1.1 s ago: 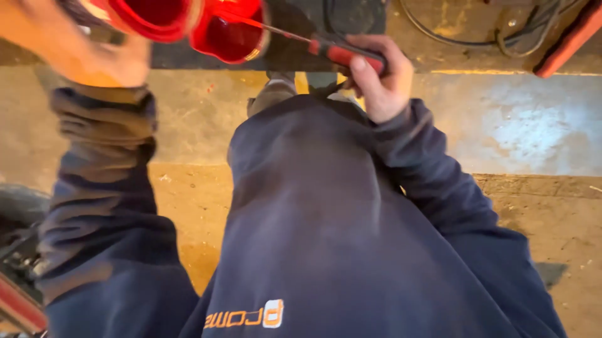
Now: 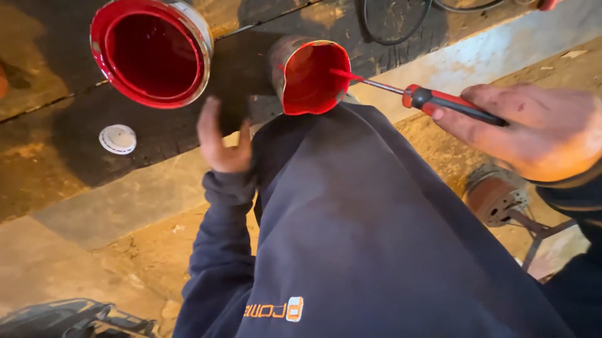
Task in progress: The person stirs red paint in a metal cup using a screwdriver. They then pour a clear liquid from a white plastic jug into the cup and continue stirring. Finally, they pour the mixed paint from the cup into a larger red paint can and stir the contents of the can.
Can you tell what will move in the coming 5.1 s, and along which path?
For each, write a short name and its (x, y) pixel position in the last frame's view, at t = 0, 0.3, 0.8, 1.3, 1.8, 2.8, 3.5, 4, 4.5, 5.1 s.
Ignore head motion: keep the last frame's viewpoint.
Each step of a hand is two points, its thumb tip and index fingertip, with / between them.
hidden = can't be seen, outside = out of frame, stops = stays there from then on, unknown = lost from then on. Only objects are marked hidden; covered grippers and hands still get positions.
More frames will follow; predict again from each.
red and black screwdriver: (419, 97) (429, 110) (380, 84) (438, 94) (387, 107) (439, 106) (436, 97) (424, 120) (519, 116) (548, 74)
left hand: (243, 123)/(205, 102) (285, 110)/(250, 75) (294, 103)/(250, 64) (290, 104)/(246, 67) (287, 104)/(248, 66) (283, 102)/(243, 65) (285, 104)/(246, 61) (282, 109)/(262, 68) (258, 110)/(261, 109) (480, 128)/(484, 114)
right hand: (475, 121)/(443, 106) (490, 148)/(453, 131) (426, 80)/(420, 80) (494, 108)/(502, 84) (429, 131)/(413, 123) (492, 134)/(486, 119) (496, 98)/(476, 100) (471, 132)/(451, 126) (482, 137)/(476, 124) (546, 82)/(527, 78)

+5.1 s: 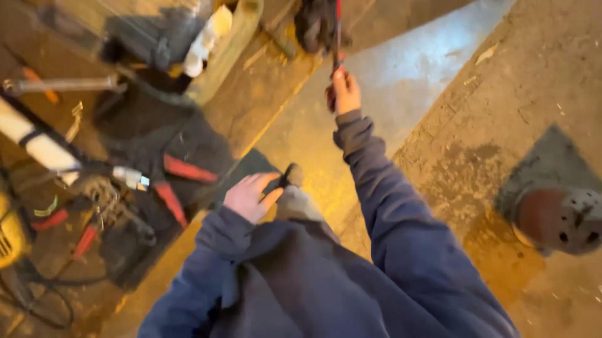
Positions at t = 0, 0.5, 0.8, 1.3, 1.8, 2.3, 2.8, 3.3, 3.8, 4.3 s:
red and black screwdriver: (338, 58) (292, 78) (280, 91) (302, 127) (255, 112) (259, 127) (254, 103) (279, 105) (260, 109) (277, 148)
left hand: (280, 191)/(277, 176) (289, 86)/(269, 54) (274, 78)/(261, 50) (254, 94)/(233, 68) (245, 131)/(223, 115) (241, 130)/(223, 107) (239, 126)/(220, 102) (236, 123)/(217, 99) (226, 130)/(210, 104) (238, 168)/(240, 173)
right hand: (341, 67)/(333, 73) (295, 95)/(303, 98) (285, 105)/(292, 102) (313, 140)/(318, 139) (264, 119)/(272, 124) (266, 138)/(282, 133) (262, 115)/(267, 116) (286, 114)/(293, 118) (273, 103)/(276, 123) (279, 142)/(283, 148)

